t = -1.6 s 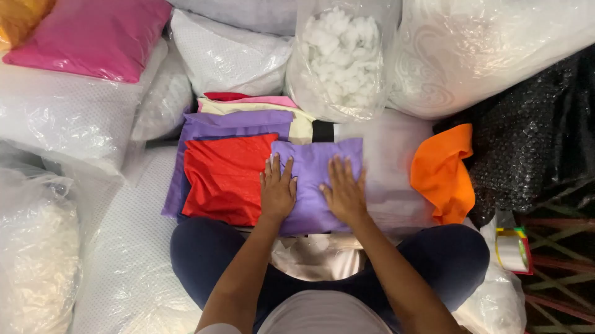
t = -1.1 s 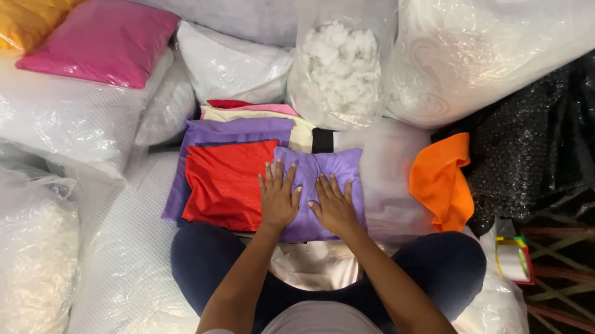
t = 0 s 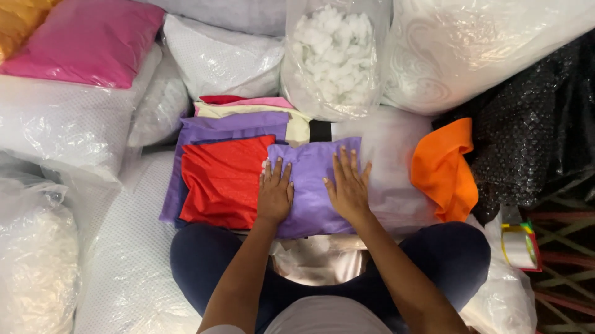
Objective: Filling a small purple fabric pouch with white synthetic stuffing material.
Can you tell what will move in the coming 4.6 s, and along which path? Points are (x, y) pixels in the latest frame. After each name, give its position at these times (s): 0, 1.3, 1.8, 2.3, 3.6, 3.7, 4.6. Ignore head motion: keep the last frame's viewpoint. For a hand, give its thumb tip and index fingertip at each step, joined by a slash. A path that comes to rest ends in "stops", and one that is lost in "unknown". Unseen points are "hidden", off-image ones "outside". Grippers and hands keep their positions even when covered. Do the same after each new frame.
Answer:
left hand: (292, 183)/(290, 164) (291, 184)/(290, 163) (292, 182)/(291, 163) (257, 175)/(246, 158) (287, 169)/(284, 161) (292, 170)/(284, 156) (288, 173)/(283, 161)
right hand: (325, 180)/(334, 155) (312, 184)/(322, 161) (309, 192)/(315, 167) (322, 191)/(328, 165) (344, 181)/(343, 179) (344, 184)/(344, 183) (345, 193)/(361, 154)

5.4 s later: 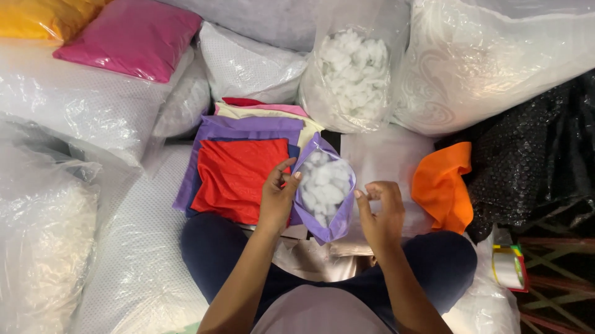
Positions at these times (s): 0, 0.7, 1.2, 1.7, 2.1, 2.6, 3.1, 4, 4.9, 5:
small purple fabric pouch: (324, 188) (323, 187) (321, 191) (321, 181) (316, 180) (322, 179) (314, 180) (316, 178) (321, 173) (322, 173)
left hand: (298, 176)/(293, 162) (292, 169)/(287, 161) (285, 144)/(278, 138) (276, 135)/(279, 135) (267, 135)/(271, 136) (275, 137)/(279, 131) (272, 137)/(276, 133) (272, 131)/(277, 127) (286, 139)/(284, 121) (292, 139)/(281, 123)
right hand: (351, 195)/(362, 189) (329, 224)/(336, 223) (343, 225)/(346, 220) (365, 221)/(367, 213) (365, 219)/(368, 212) (368, 218)/(369, 205) (353, 211)/(366, 178) (340, 212)/(341, 205) (339, 209)/(352, 186) (346, 205)/(350, 184)

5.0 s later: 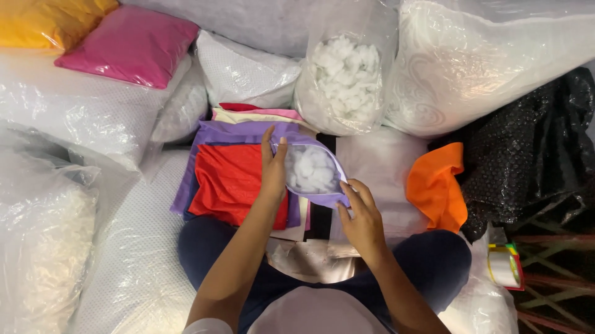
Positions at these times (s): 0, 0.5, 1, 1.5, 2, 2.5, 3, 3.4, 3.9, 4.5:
small purple fabric pouch: (314, 172) (316, 156) (295, 151) (305, 169) (321, 178) (315, 185) stops
left hand: (284, 139)/(273, 125) (265, 136)/(264, 135) (243, 143)/(237, 145) (262, 174)/(256, 178) (273, 171)/(266, 170) (259, 171)/(254, 164) (245, 174)/(239, 162) (228, 175)/(229, 166) (238, 174)/(239, 166) (236, 180)/(238, 171)
right hand: (338, 202)/(341, 181) (362, 175)/(358, 164) (348, 161)/(347, 158) (350, 197)/(351, 194) (344, 219)/(345, 219) (329, 219)/(330, 204) (344, 96)/(351, 75) (347, 102)/(350, 98) (332, 98)/(333, 89) (330, 101)/(357, 85)

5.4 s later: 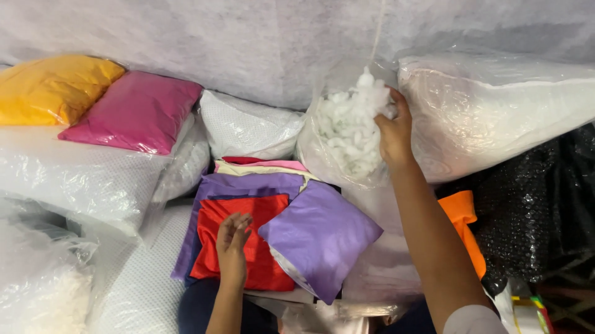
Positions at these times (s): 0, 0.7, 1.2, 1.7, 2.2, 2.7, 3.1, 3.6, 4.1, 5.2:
small purple fabric pouch: (319, 238) (322, 235) (340, 232) (335, 237) (336, 242) (325, 236) (328, 239) (326, 237) (325, 237) (319, 230)
large clump of white stuffing: (370, 102) (367, 185) (407, 194) (360, 185) (328, 201) (323, 204) (318, 208) (323, 207) (329, 202) (296, 210)
left hand: (243, 228)/(240, 213) (275, 220)/(275, 212) (306, 192)/(314, 195) (312, 205)/(305, 203) (319, 214)/(308, 182) (293, 214)/(292, 197) (297, 220)/(302, 201) (299, 213)/(294, 211) (308, 216)/(291, 210) (292, 209)/(282, 194)
right hand: (377, 121)/(387, 90) (366, 181)/(388, 159) (396, 209)/(440, 175) (370, 201)/(384, 161) (337, 225)/(325, 193) (353, 217)/(344, 195) (337, 225)/(331, 212) (344, 216)/(341, 196) (349, 198)/(354, 172) (310, 206)/(305, 200)

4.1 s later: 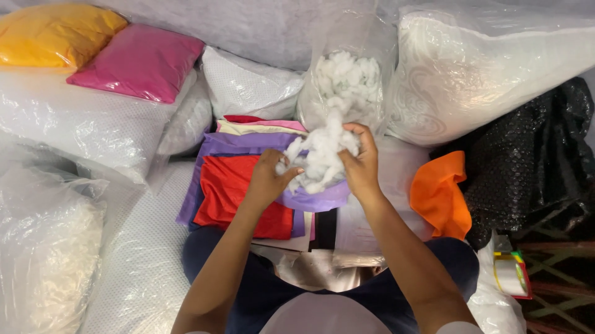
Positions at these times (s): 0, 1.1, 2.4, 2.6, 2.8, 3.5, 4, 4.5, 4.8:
large clump of white stuffing: (322, 156) (291, 165) (300, 173) (296, 176) (305, 163) hidden hidden hidden hidden
left hand: (302, 171)/(287, 165) (287, 163)/(278, 150) (289, 171)/(285, 155) (289, 170)/(284, 156) (286, 167)/(280, 152) (277, 159)/(278, 158) (281, 164)/(284, 161) (287, 173)/(273, 167) (281, 165)/(272, 157)
right hand: (340, 152)/(345, 126) (304, 162)/(300, 157) (297, 182)/(296, 162) (292, 187)/(290, 169) (311, 168)/(308, 151) (309, 166)/(306, 164) (338, 162)/(333, 154) (345, 174)/(355, 159) (356, 169)/(354, 167)

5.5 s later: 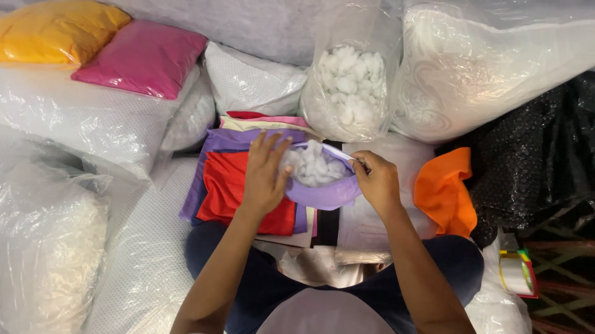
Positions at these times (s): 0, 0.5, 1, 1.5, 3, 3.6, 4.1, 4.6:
small clump of white stuffing: hidden hidden hidden hidden hidden (365, 107) (381, 73) (378, 84)
left hand: (292, 164)/(292, 138) (296, 184)/(312, 166) (296, 163)/(279, 155) (290, 157)/(285, 149) (285, 157)/(285, 145) stops
right hand: (353, 161)/(352, 157) (354, 160)/(354, 156) (350, 162)/(350, 160) (331, 181)/(335, 154) (375, 121)/(374, 113) (372, 111)/(375, 104) (389, 79)/(401, 66) (388, 97)/(411, 71)

